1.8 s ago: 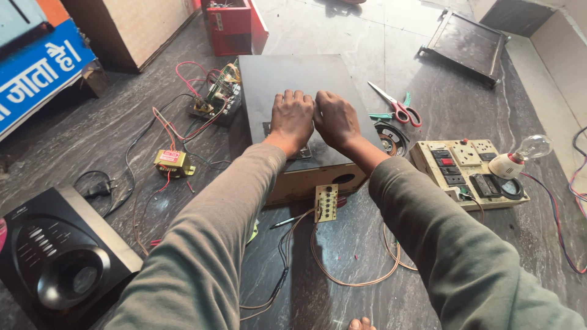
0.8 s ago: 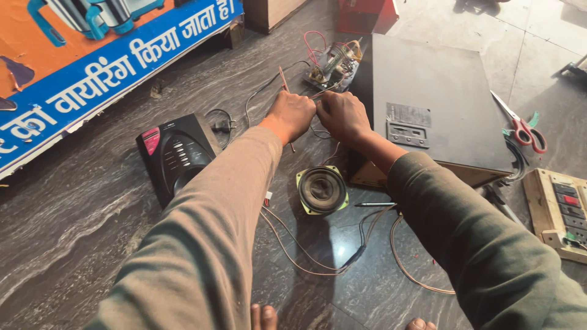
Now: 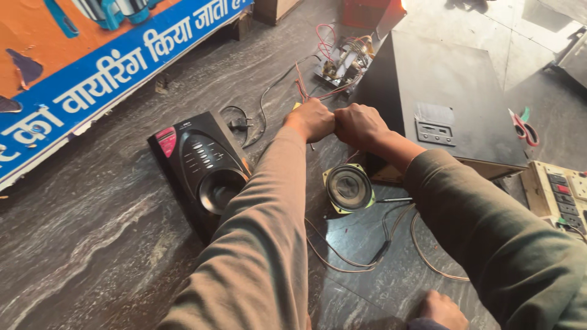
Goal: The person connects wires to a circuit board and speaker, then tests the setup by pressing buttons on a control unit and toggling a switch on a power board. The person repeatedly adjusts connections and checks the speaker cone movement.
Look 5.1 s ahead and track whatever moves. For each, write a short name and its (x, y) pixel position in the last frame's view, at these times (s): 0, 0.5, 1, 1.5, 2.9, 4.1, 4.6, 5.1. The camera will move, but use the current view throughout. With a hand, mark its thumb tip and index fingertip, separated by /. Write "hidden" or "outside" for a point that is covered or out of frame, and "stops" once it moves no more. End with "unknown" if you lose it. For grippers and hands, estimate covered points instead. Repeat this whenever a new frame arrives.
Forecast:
round speaker driver with yellow-green frame: (349, 188) (349, 188) (349, 188) (349, 188) (349, 188) (327, 179) (318, 173) (323, 175)
left hand: (324, 125)/(318, 129) (292, 115)/(286, 116) (249, 135)/(248, 130) (271, 159)/(262, 162) (261, 160)/(263, 167) (305, 182)/(299, 187) (301, 178)/(287, 178) (308, 184)/(291, 163)
right hand: (336, 125)/(342, 126) (305, 119)/(312, 121) (313, 141)/(318, 137) (298, 177)/(299, 169) (304, 189)/(282, 178) (323, 157)/(321, 152) (350, 127)/(344, 125) (347, 135)/(330, 125)

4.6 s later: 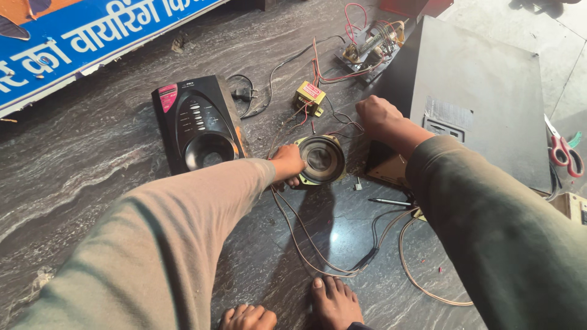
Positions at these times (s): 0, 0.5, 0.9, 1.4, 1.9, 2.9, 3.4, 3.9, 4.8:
left hand: (306, 163)/(293, 162) (311, 169)/(298, 146) (316, 172)/(294, 149) (315, 171)/(293, 151) (318, 165)/(294, 155) (317, 165)/(297, 150) (316, 165)/(297, 150) (314, 162)/(295, 149) (318, 161)/(298, 161)
right hand: (367, 120)/(362, 117) (362, 126)/(346, 113) (330, 160)/(344, 149) (330, 163)/(342, 151) (322, 166)/(341, 148) (325, 164)/(343, 154) (321, 164)/(339, 155) (321, 162)/(343, 146) (326, 161)/(337, 154)

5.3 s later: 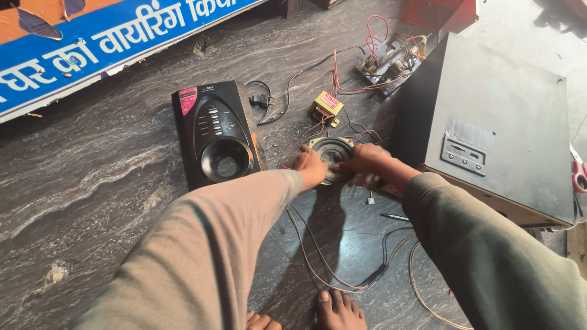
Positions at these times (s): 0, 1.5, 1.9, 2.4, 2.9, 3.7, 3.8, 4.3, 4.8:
left hand: (326, 162)/(304, 151) (236, 166)/(194, 138) (241, 161)/(217, 119) (239, 163)/(221, 125) (241, 162)/(218, 115) (251, 156)/(232, 108) stops
right hand: (336, 169)/(357, 172) (259, 161)/(279, 142) (258, 165)/(278, 148) (245, 163)/(248, 122) (245, 160)/(241, 122) (249, 158)/(241, 121) (250, 157)/(240, 125) (252, 154)/(243, 130) (254, 154)/(243, 127)

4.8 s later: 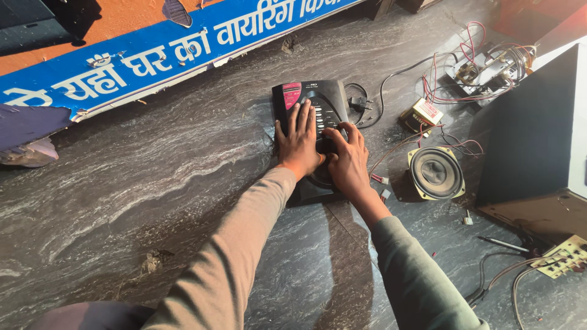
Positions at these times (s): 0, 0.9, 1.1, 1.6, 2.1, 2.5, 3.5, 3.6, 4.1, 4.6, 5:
left hand: (324, 159)/(311, 106) (319, 155)/(311, 110) (318, 153)/(311, 115) (321, 154)/(315, 120) (321, 153)/(312, 119) (318, 153)/(310, 115) outside outside outside outside outside
right hand: (332, 158)/(325, 130) (329, 159)/(322, 119) (328, 159)/(323, 118) (335, 162)/(323, 124) (335, 159)/(324, 123) (329, 157)/(325, 121) outside outside outside outside outside

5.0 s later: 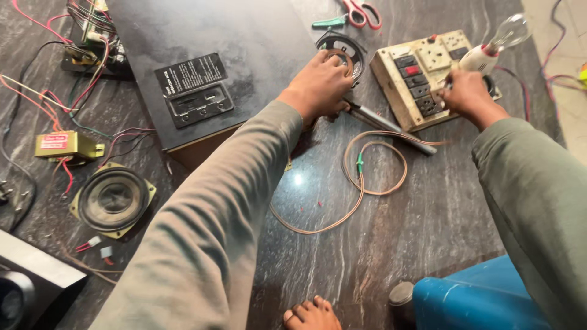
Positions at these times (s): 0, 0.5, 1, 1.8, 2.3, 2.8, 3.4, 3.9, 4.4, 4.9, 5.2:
small yellow circuit board with wires: (288, 165) (288, 165) (288, 165) (288, 165) (288, 165) (288, 165) (288, 165) (288, 165) (272, 150) (279, 145) (280, 145)
left hand: (346, 110)/(343, 85) (349, 110)/(339, 91) (347, 110)/(336, 92) (352, 110)/(347, 95) outside outside (237, 296)/(217, 293) (222, 292)/(215, 285) (289, 187)/(280, 171) (292, 180)/(271, 156) (293, 179)/(273, 155)
right hand: (435, 89)/(443, 76) (449, 95)/(454, 84) (432, 101)/(437, 90) (405, 50)/(412, 50) (91, 237)/(97, 232) (82, 235)/(33, 210) (84, 240)/(27, 216) (234, 245)/(239, 238) (302, 186)/(302, 186) (295, 149)/(303, 137) (289, 153)/(298, 137)

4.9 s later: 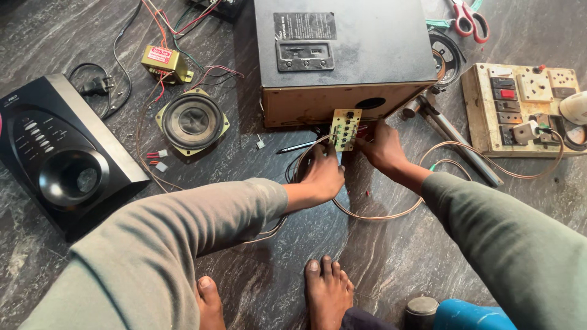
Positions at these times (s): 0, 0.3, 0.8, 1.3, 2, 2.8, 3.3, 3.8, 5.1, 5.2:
left hand: (342, 167)/(329, 139) (344, 167)/(331, 139) (347, 170)/(332, 139) (350, 175)/(324, 147) (358, 176)/(346, 142) (355, 178)/(345, 147) (353, 176)/(347, 148) (349, 173)/(345, 140) (346, 177)/(345, 151) (347, 177)/(345, 150)

